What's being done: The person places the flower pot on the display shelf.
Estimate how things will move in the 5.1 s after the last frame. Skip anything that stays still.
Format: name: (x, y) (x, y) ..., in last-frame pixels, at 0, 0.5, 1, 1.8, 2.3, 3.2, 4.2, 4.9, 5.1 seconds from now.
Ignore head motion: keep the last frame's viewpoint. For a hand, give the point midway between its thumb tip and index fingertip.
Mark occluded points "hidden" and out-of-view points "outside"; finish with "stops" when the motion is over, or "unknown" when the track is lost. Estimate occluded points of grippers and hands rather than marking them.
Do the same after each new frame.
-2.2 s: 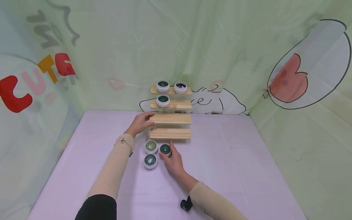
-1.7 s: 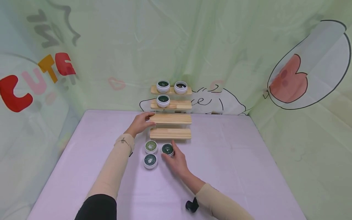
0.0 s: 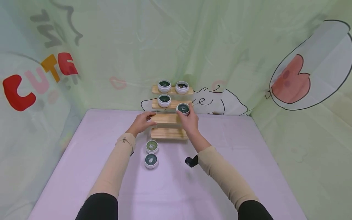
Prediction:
white pot with dark green plant: (183, 109) (183, 104) (182, 102) stops
right hand: (192, 106) (192, 102) (191, 99) (191, 97) (190, 96) (188, 101) (183, 120) (166, 147) (163, 152)

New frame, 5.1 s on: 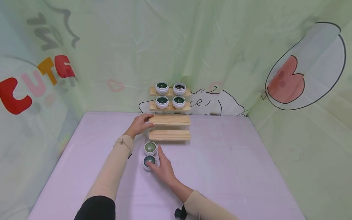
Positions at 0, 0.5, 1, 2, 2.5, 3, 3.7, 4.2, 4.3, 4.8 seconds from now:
white pot with blue-green plant: (150, 163) (150, 162) (150, 162) (153, 160) (161, 155) (165, 142) (168, 125) (167, 119) (167, 118) (165, 116)
right hand: (162, 153) (159, 159) (159, 158) (162, 156) (170, 152) (174, 139) (177, 122) (177, 117) (177, 116) (175, 114)

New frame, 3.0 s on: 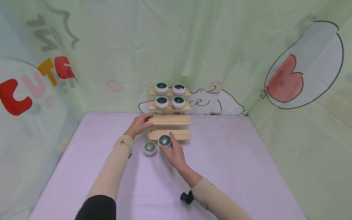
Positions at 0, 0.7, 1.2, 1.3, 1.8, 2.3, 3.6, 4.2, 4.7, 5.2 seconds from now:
white pot with blue-green plant: (164, 142) (168, 125) (167, 119) (167, 118) (165, 116) stops
right hand: (174, 138) (177, 122) (177, 117) (176, 116) (174, 114) (173, 113) (172, 122) (171, 132) (169, 139) (166, 147)

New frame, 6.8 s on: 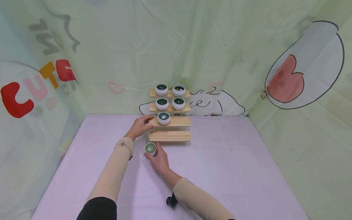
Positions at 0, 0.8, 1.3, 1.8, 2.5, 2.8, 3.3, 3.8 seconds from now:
white pot with light green plant: (151, 149) (151, 149) (155, 153) (163, 150) (171, 137) (176, 126) (179, 122) (179, 119)
right hand: (159, 147) (160, 146) (164, 150) (172, 148) (180, 134) (185, 124) (188, 120) (188, 117)

